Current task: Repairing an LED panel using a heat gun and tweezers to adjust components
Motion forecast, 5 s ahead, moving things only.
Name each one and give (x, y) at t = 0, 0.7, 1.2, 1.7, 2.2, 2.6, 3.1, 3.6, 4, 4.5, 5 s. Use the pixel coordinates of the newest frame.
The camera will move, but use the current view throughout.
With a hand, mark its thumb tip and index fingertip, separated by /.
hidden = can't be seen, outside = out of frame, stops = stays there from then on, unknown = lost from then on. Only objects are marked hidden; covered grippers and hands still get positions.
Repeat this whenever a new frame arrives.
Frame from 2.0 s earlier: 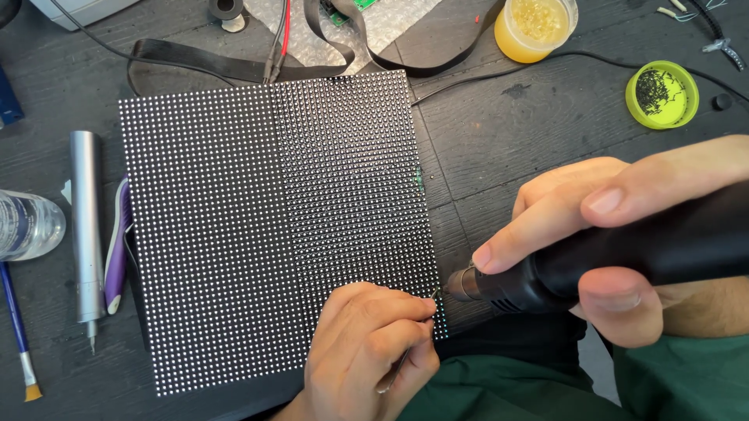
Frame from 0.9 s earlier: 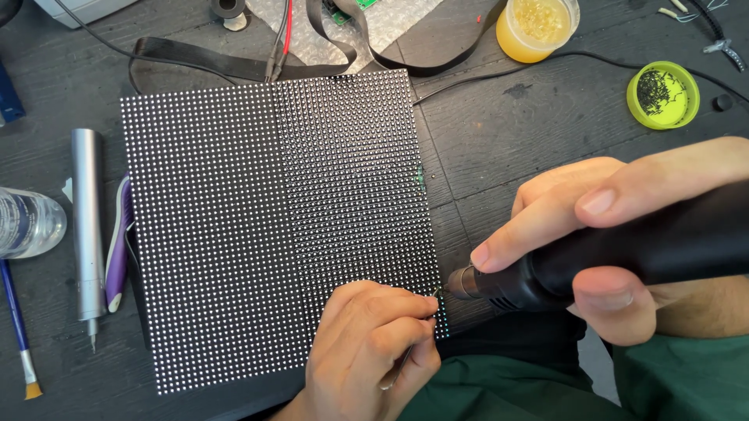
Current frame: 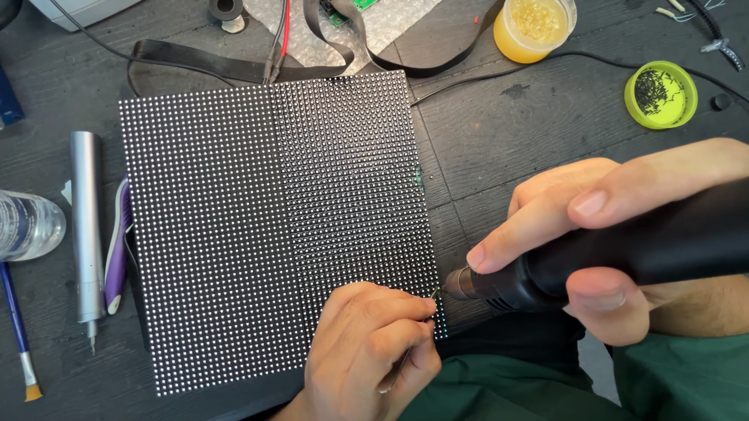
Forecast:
right hand: (595, 281)/(551, 230) (597, 266)/(600, 203) (597, 266)/(600, 203) (592, 263)/(600, 205) (592, 263)/(600, 205) (592, 266)/(605, 203) (595, 266)/(597, 208) (595, 268)/(596, 207) (592, 268)/(599, 206) (600, 268)/(600, 217) (601, 272)/(594, 217)

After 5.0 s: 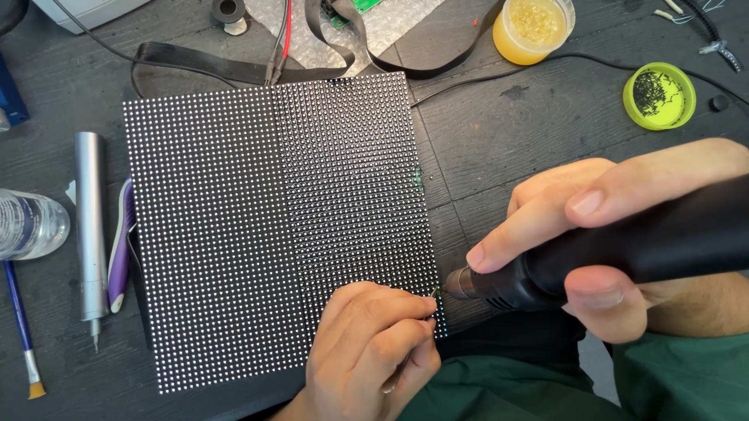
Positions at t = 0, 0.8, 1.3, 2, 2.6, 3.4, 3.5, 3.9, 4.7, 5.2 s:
black heat gun: (612, 249) (577, 249) (485, 238) (470, 237) (482, 243) (500, 235) (500, 235) (503, 234) stops
left hand: (424, 313)/(423, 331) (432, 323)/(429, 331) (427, 326)/(424, 341) stops
right hand: (597, 269)/(590, 214) (490, 300)/(480, 221) (421, 290)/(412, 211) (414, 286)/(408, 216) (413, 288)/(411, 219) (423, 287)/(423, 209) (429, 283)/(424, 209) (426, 282)/(427, 205) stops

